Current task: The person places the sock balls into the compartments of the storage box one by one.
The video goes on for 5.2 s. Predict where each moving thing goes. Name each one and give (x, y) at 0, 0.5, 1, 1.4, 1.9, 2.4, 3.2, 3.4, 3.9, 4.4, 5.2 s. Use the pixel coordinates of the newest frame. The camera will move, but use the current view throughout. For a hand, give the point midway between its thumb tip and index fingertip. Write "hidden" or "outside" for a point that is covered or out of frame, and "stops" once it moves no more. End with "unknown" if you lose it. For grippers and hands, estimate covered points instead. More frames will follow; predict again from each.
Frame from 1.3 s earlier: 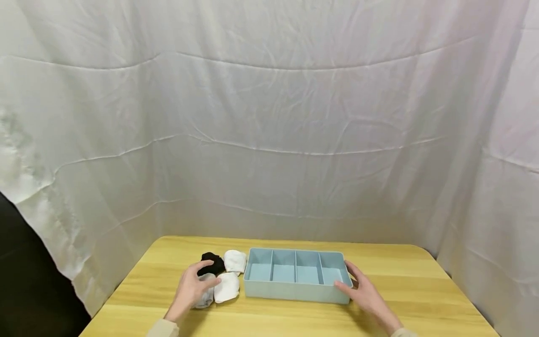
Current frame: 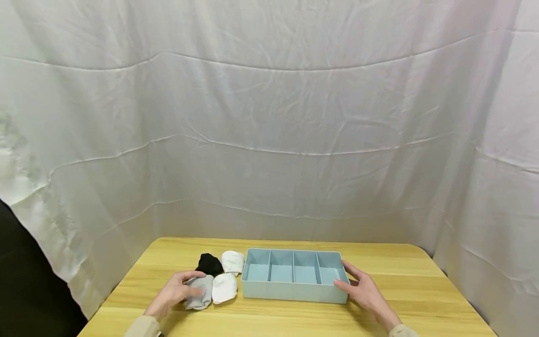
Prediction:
gray sock ball: (199, 292) (199, 294) (198, 287) (200, 270) (210, 264) (215, 262) (232, 262) (237, 262) (246, 263) (250, 265) (253, 266)
left hand: (206, 285) (204, 286) (201, 278) (202, 262) (212, 255) (219, 252) (235, 252) (239, 251) (249, 254) (252, 256) (254, 253)

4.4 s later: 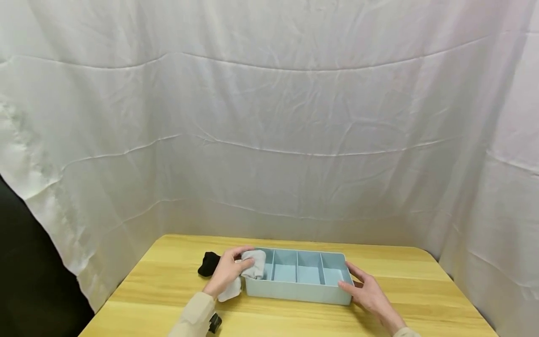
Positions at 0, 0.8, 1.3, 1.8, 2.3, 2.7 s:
left hand: (256, 255) (258, 252) (258, 251) (252, 251) (244, 257) (237, 264)

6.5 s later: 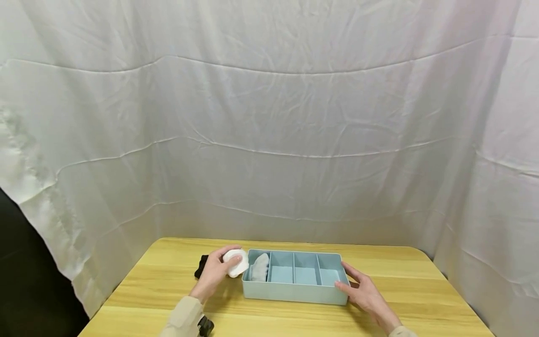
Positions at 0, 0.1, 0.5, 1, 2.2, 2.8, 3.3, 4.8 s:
white sock ball: hidden (237, 262) (238, 256) (252, 257) (279, 262) (277, 262) (281, 274) (281, 274)

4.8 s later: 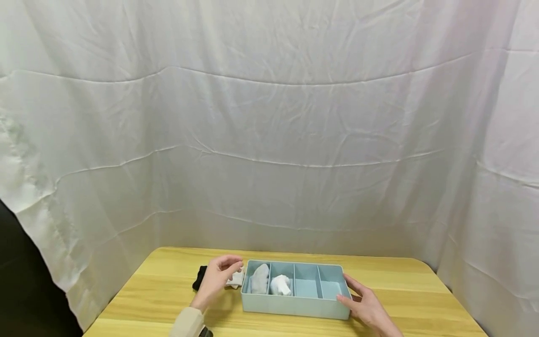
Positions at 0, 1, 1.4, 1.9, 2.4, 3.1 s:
black sock ball: (200, 278) (200, 278) (200, 278) (200, 278) (208, 278) (210, 272)
left hand: (244, 261) (218, 258) (213, 260) (214, 269) (215, 272) (217, 264)

